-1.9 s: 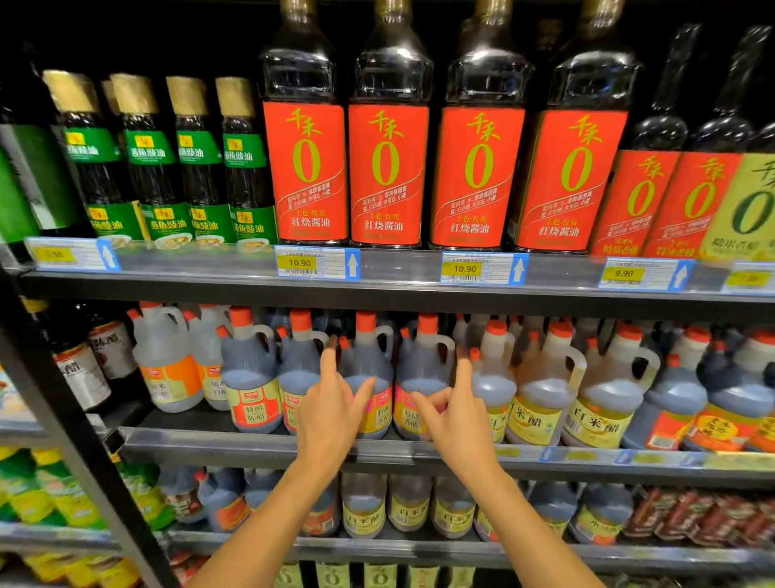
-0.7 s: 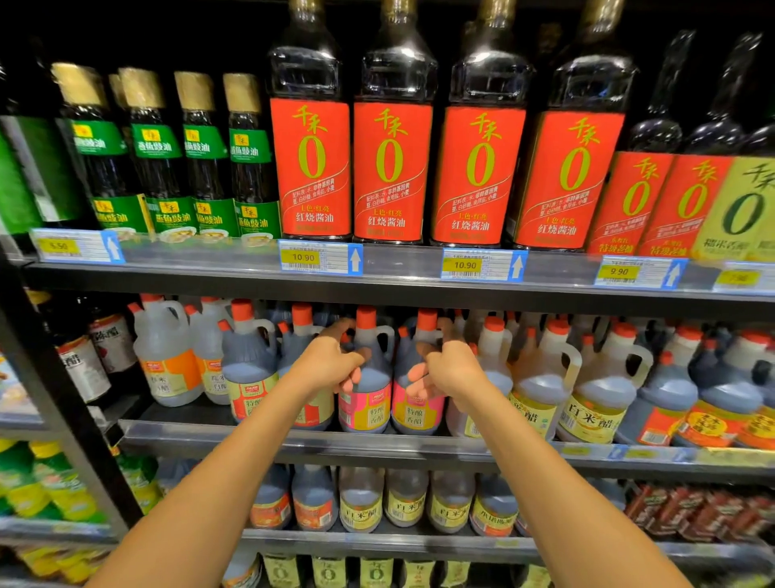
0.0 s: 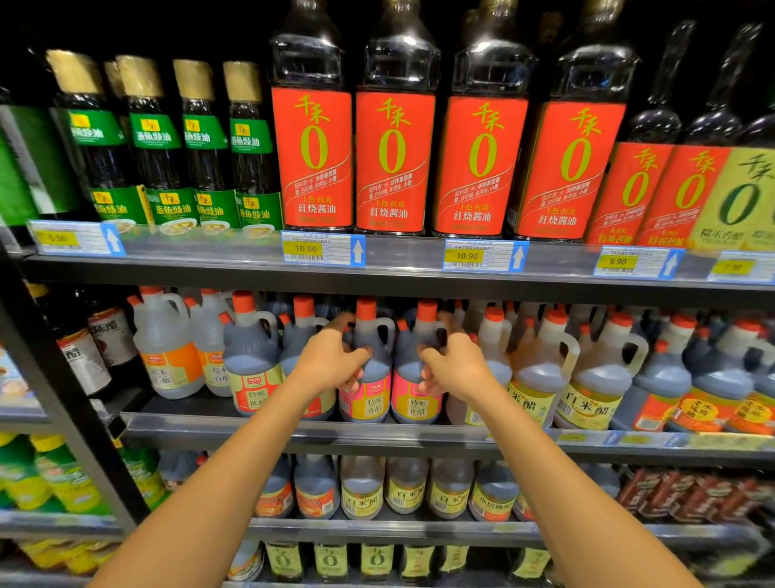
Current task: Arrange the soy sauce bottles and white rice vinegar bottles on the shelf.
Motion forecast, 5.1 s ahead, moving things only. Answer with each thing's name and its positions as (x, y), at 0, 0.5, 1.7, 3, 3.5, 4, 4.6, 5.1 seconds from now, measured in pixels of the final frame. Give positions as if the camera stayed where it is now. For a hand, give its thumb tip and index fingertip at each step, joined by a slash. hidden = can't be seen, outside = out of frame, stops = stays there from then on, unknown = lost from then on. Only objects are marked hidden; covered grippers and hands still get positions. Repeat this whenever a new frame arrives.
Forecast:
left hand: (366, 351)/(359, 322) (360, 385)/(360, 378) (484, 356)/(464, 340) (466, 356)/(466, 344) (503, 378)/(454, 358) (492, 384)/(469, 362) (512, 431)/(503, 423) (602, 436)/(589, 427)
right hand: (425, 352)/(430, 362) (444, 396)/(449, 388) (560, 346)/(598, 354) (566, 357)/(568, 359) (537, 382)/(573, 364) (561, 378)/(574, 368) (591, 435)/(587, 424) (682, 442)/(667, 428)

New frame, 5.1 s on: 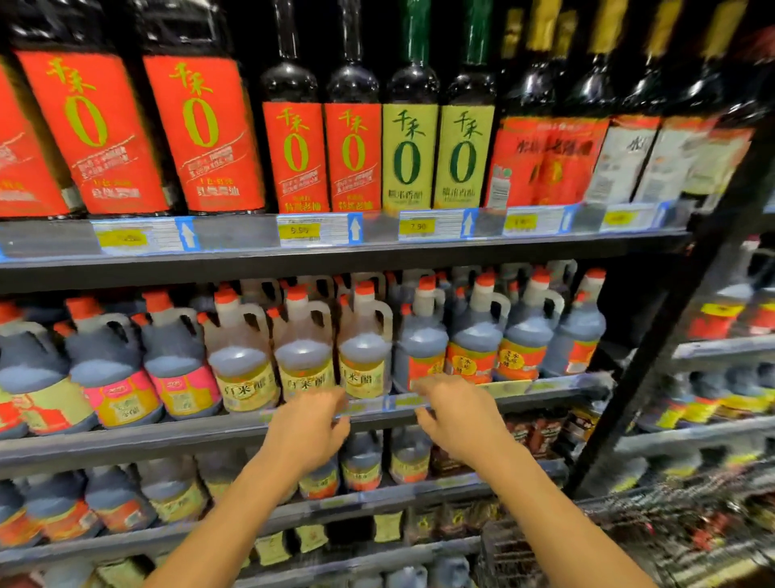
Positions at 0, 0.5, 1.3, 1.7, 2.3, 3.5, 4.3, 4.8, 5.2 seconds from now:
left hand: (349, 406)/(346, 398) (374, 350)/(340, 329) (378, 350)/(343, 349) (382, 350)/(343, 341) (404, 379)/(394, 377) (498, 347)/(455, 324) (495, 335)/(450, 322) (501, 332)/(457, 327) (505, 333)/(457, 325)
right hand: (418, 400)/(416, 388) (425, 348)/(448, 309) (410, 347)/(446, 313) (413, 345)/(454, 304) (471, 367)/(470, 360) (546, 339)/(566, 297) (519, 338)/(546, 307) (519, 337)/(543, 300) (525, 335)/(541, 292)

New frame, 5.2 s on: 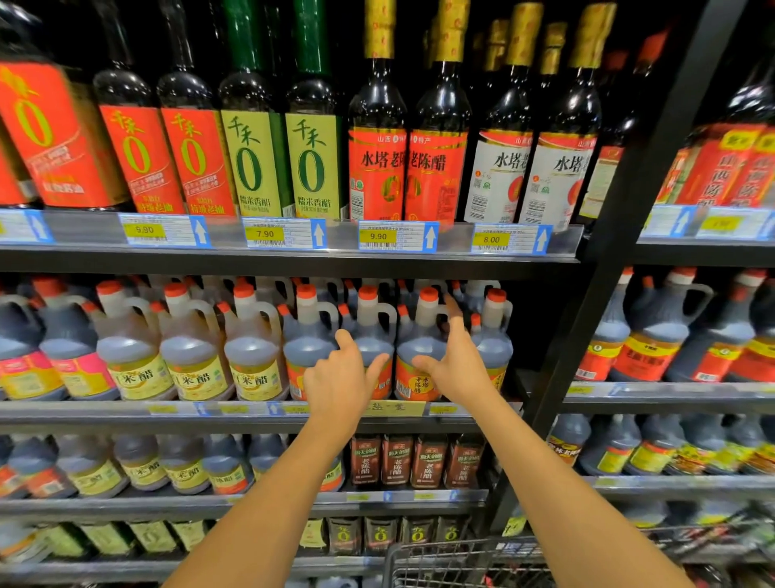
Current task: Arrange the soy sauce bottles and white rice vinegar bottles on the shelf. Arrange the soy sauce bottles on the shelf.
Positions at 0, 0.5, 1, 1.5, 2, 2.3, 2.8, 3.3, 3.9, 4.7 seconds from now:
wire shopping cart: (521, 566) (521, 566) (521, 566) (521, 566) (521, 566) (521, 566) (521, 566) outside outside outside
left hand: (384, 351)/(340, 337) (420, 357)/(396, 335) (428, 359)/(405, 340) (427, 362)/(407, 342) (420, 385)/(408, 350) (431, 449)/(428, 443) outside outside outside outside
right hand: (415, 354)/(443, 311) (475, 358)/(498, 327) (473, 363)/(519, 335) (468, 361)/(512, 335) (473, 386)/(492, 359) (501, 445)/(496, 422) outside outside outside outside

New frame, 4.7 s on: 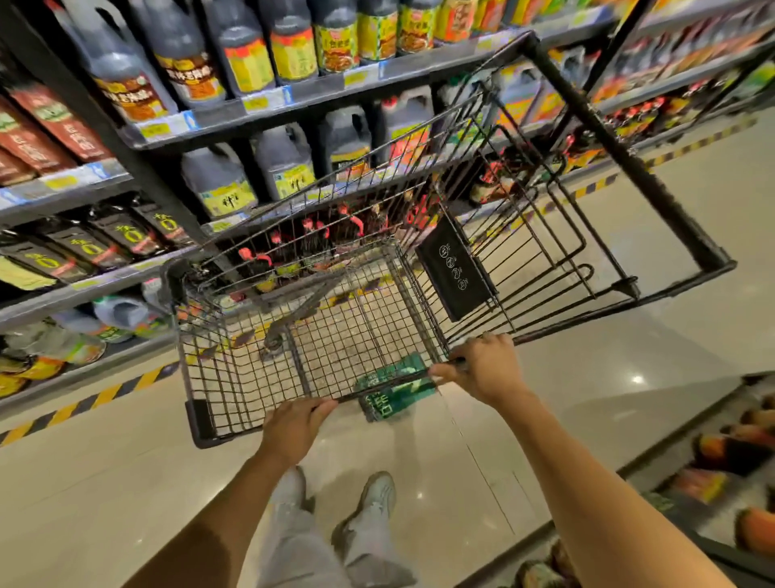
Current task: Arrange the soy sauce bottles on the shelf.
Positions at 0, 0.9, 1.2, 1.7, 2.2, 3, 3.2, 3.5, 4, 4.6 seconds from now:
wire shopping cart: (406, 285) (514, 234) (550, 216) (608, 187) (654, 170) (662, 166) (662, 166) (662, 166) hidden hidden
left hand: (331, 397)/(332, 402) (466, 310)/(454, 320) (522, 282)/(495, 304) (594, 251)/(564, 273) (650, 229)/(628, 242) (642, 187)/(634, 198) (608, 148)/(595, 157) (502, 107)/(489, 120) (279, 29)/(274, 43) outside
right hand: (428, 370)/(451, 359) (565, 288)/(571, 298) (622, 259)/(610, 273) (707, 219)/(677, 240) (739, 205)/(735, 217) (701, 156)/(692, 154) (663, 117)/(655, 120) (544, 90)/(535, 86) outside outside

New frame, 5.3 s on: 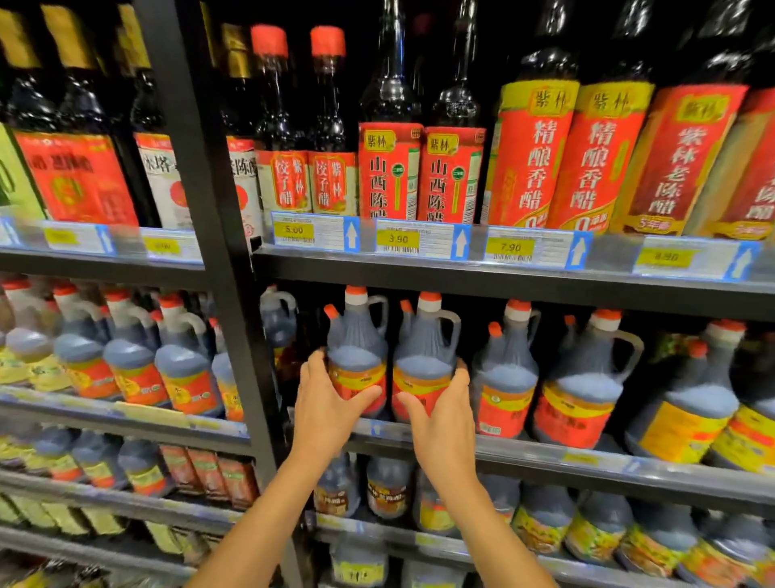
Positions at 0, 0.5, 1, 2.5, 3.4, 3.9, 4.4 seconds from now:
soy sauce jug with yellow label: (753, 418) (753, 418) (753, 418) (753, 418) (753, 418) (771, 406) (764, 404)
left hand: (379, 389)/(330, 350) (368, 390)/(324, 351) (374, 438)/(378, 424) (520, 410)/(459, 367) (612, 446)/(594, 418) (730, 444)/(635, 393) (708, 440)/(634, 397)
right hand: (404, 389)/(453, 359) (404, 394)/(438, 380) (440, 446)/(442, 429) (571, 412)/(608, 381) (677, 447)/(684, 440) (739, 433)/outside (753, 444)/outside

